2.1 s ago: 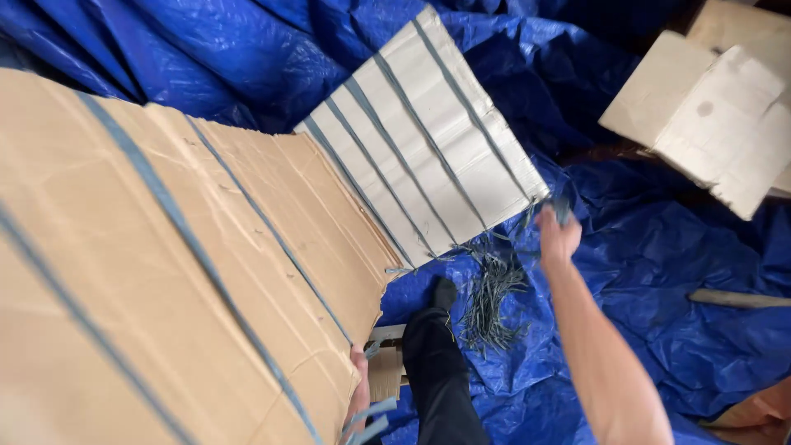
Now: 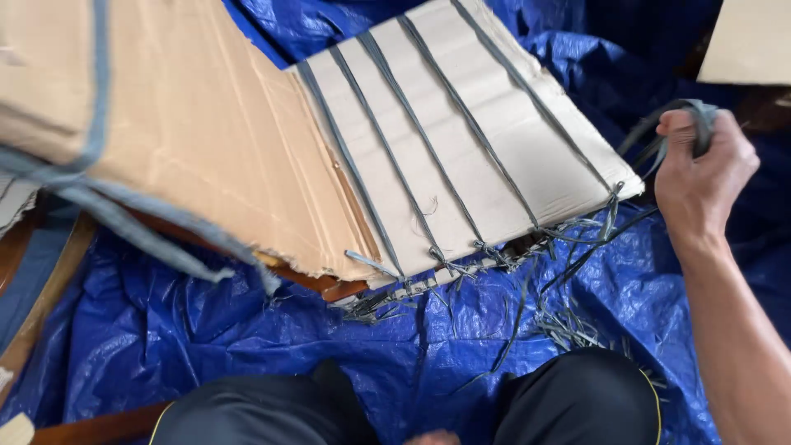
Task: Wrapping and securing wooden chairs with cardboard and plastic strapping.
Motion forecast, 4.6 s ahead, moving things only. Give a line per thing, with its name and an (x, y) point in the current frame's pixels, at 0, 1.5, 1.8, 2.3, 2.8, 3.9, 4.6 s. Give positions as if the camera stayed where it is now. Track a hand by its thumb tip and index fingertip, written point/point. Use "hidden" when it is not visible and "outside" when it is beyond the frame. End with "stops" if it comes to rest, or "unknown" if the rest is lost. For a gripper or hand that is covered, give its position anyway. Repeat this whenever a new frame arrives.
long grey plastic strap: (692, 124) (385, 439) (293, 415) (354, 362) (364, 365) (479, 107) (254, 9)
right hand: (663, 113)/(662, 122) outside/(439, 426) (433, 422)/(446, 398) (417, 411)/(401, 350) (412, 364)/(413, 343) (510, 97)/(491, 115) outside

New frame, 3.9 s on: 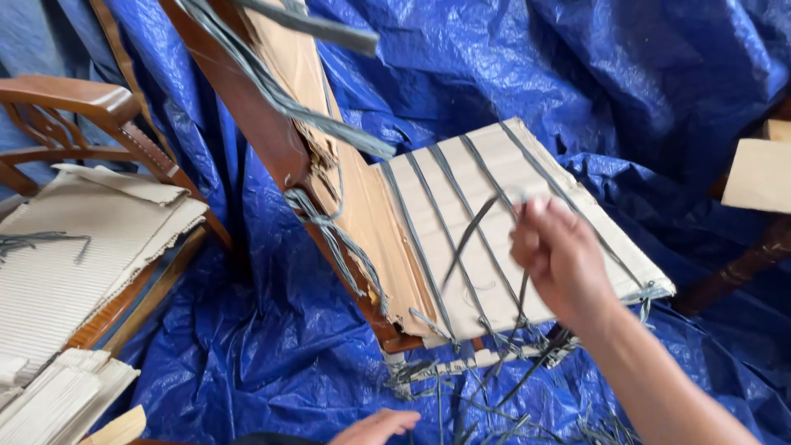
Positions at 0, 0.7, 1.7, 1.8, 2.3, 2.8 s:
long grey plastic strap: (509, 208) (353, 124) (396, 194) (395, 202) (385, 227) (394, 307)
left hand: (399, 438)/(410, 412) (276, 129)/(274, 127) (297, 182)/(297, 192) (299, 209)/(297, 221) (335, 291)/(326, 314) (363, 318)/(351, 342)
right hand: (533, 204)/(518, 214) (361, 107)/(352, 100) (404, 201)/(395, 200) (417, 223)/(403, 219) (409, 276)/(390, 254) (395, 313)/(372, 288)

